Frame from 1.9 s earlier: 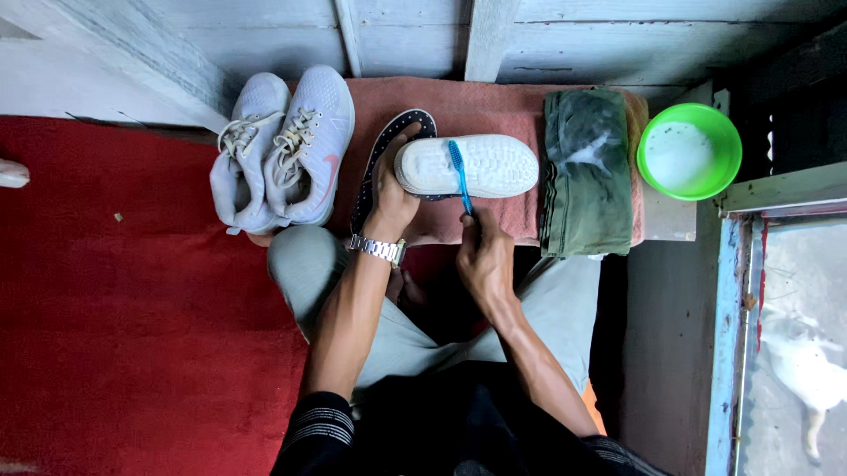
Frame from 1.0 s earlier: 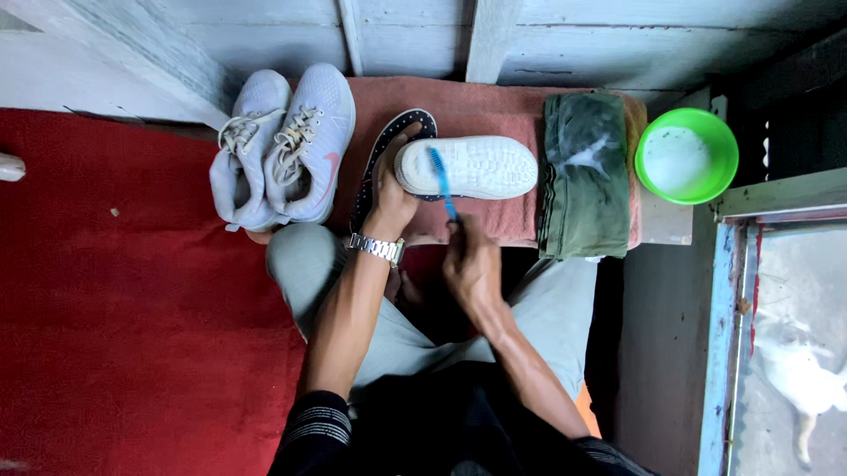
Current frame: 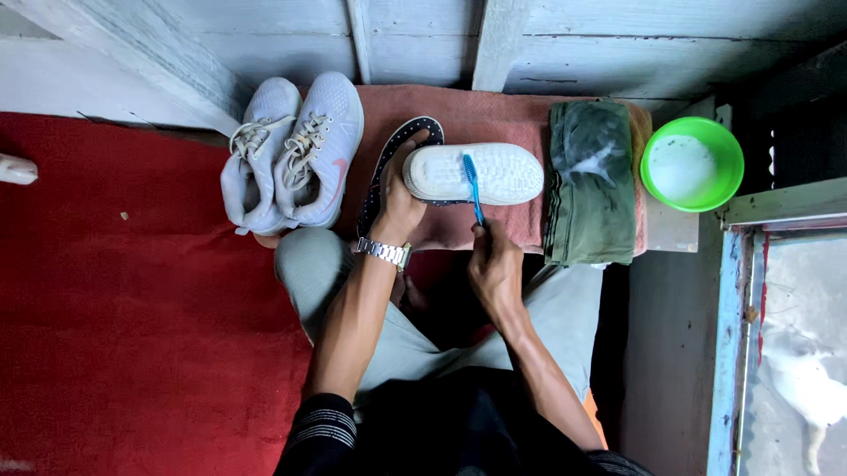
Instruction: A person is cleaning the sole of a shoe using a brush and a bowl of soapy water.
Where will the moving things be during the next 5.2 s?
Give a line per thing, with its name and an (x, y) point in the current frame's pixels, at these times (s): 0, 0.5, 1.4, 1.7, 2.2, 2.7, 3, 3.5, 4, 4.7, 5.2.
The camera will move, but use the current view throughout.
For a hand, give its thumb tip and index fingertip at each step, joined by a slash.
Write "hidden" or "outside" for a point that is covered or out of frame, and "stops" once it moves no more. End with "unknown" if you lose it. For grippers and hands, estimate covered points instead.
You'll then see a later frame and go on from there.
blue toothbrush: (475, 194) (458, 196) (443, 196) (438, 193) (443, 196) (462, 196) (445, 202) (465, 199) (484, 195) (445, 201) (464, 201)
left hand: (402, 152)/(424, 141) (422, 158)/(426, 140) (427, 167)/(425, 145) (423, 159)/(425, 139) (423, 163)/(424, 141) (426, 164)/(421, 143) (423, 162)/(424, 142) (418, 156)/(426, 140) (419, 153)/(428, 138) (408, 147)/(422, 134) (426, 161)/(429, 147)
right hand: (481, 230)/(475, 228) (465, 234)/(460, 233) (450, 231)/(446, 228) (449, 230)/(444, 228) (455, 231)/(449, 227) (475, 232)/(469, 228) (459, 236)/(454, 230) (480, 237)/(477, 224) (494, 227)/(486, 223) (461, 236)/(455, 230) (476, 235)/(474, 230)

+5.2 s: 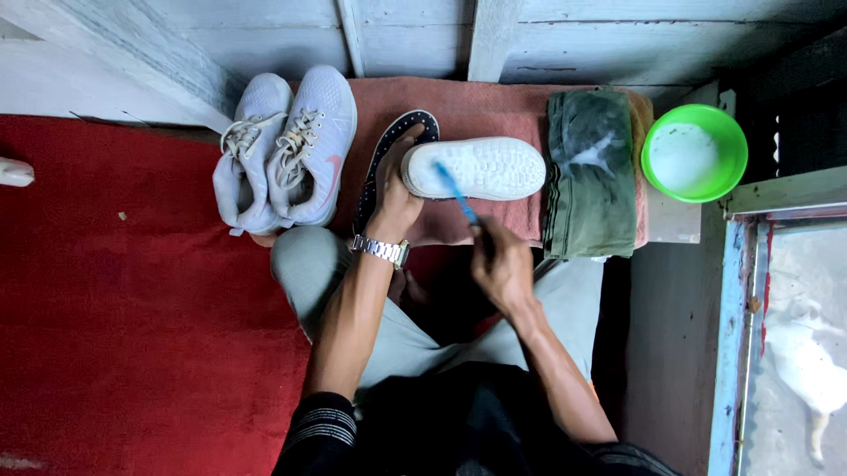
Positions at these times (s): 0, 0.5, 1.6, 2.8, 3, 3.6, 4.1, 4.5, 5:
blue toothbrush: (459, 197) (475, 185) (455, 197) (454, 197) (454, 182) (454, 197) (473, 187) (466, 189) (460, 181)
left hand: (420, 157)/(422, 142) (405, 140)/(416, 129) (407, 141)/(417, 128) stops
right hand: (473, 231)/(470, 226) (487, 219)/(482, 215) (471, 230)/(467, 225) (468, 231)/(466, 225) (468, 216)/(466, 211) (472, 230)/(468, 226) (488, 220)/(485, 221) (480, 223)/(479, 221) (476, 215)/(473, 212)

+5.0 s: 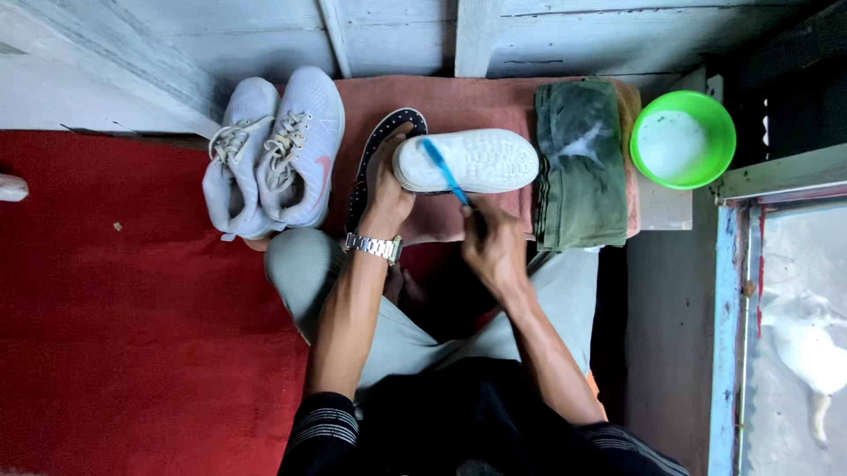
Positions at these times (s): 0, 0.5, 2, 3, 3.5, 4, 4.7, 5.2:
blue toothbrush: (450, 177) (440, 181) (472, 183) (448, 184) (462, 197) (478, 183) (466, 200) (477, 183)
right hand: (467, 211)/(464, 208) (457, 218)/(454, 211) (487, 215)/(483, 213) (464, 217)/(460, 212) (478, 227)/(476, 223) (493, 213)/(490, 213) (483, 229)/(480, 220) (496, 214)/(492, 210)

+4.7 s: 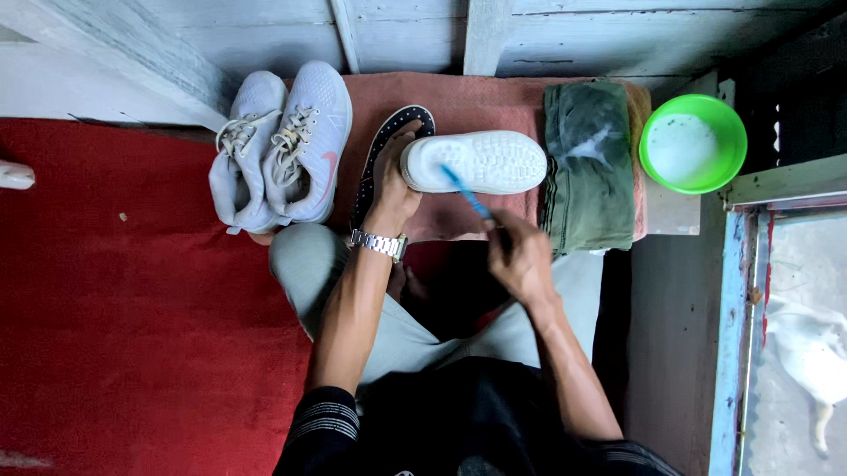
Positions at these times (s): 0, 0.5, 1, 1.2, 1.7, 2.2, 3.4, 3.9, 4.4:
blue toothbrush: (471, 198) (483, 182) (473, 178) (476, 196) (487, 182) (482, 179) (489, 178) (484, 166) (477, 186)
right hand: (488, 228)/(485, 219) (502, 213)/(497, 209) (490, 208)/(487, 205) (494, 224)/(491, 221) (503, 211)/(498, 209) (496, 212)/(487, 209) (502, 210)/(497, 205) (496, 198)/(489, 192) (494, 215)/(488, 213)

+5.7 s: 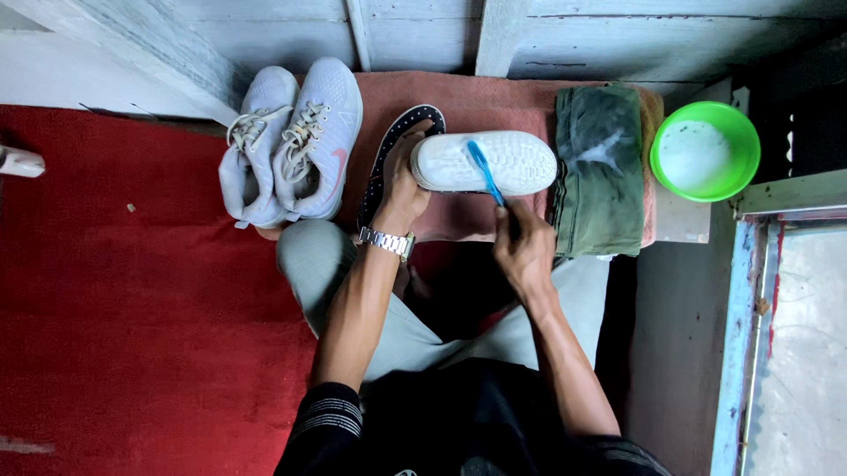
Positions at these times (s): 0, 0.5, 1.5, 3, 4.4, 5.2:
blue toothbrush: (490, 178) (473, 178) (487, 191) (467, 195) (497, 185) (492, 187)
right hand: (501, 211)/(494, 204) (485, 211)/(479, 206) (499, 221)/(493, 217) (482, 233)/(477, 225) (501, 217)/(496, 215) (500, 221)/(494, 216)

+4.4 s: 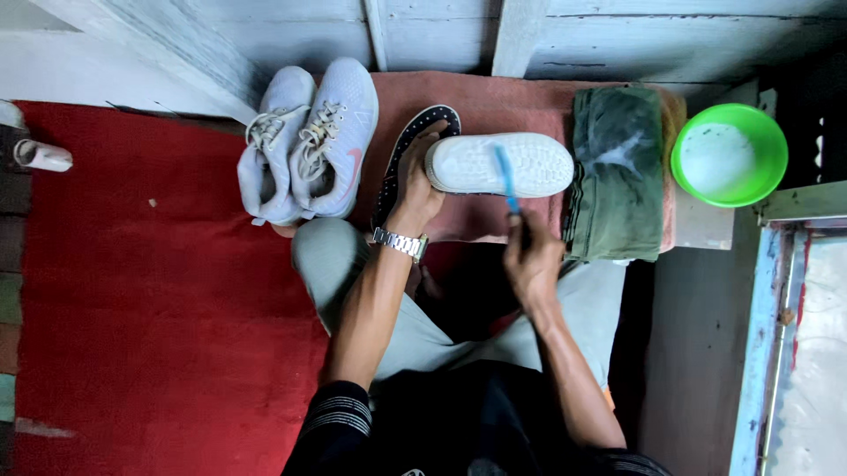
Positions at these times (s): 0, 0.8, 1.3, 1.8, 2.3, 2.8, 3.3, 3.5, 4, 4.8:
blue toothbrush: (510, 185) (505, 187) (509, 184) (496, 188) (518, 184) (542, 185) (543, 183) (533, 184) (558, 185) (549, 183)
right hand: (513, 218)/(508, 216) (512, 221)/(507, 216) (517, 221)/(511, 214) (504, 223)/(500, 215) (524, 219)/(520, 211) (546, 219)/(541, 217) (546, 216)/(536, 213) (535, 217)/(530, 212) (558, 217)/(551, 213) (547, 218)/(543, 214)

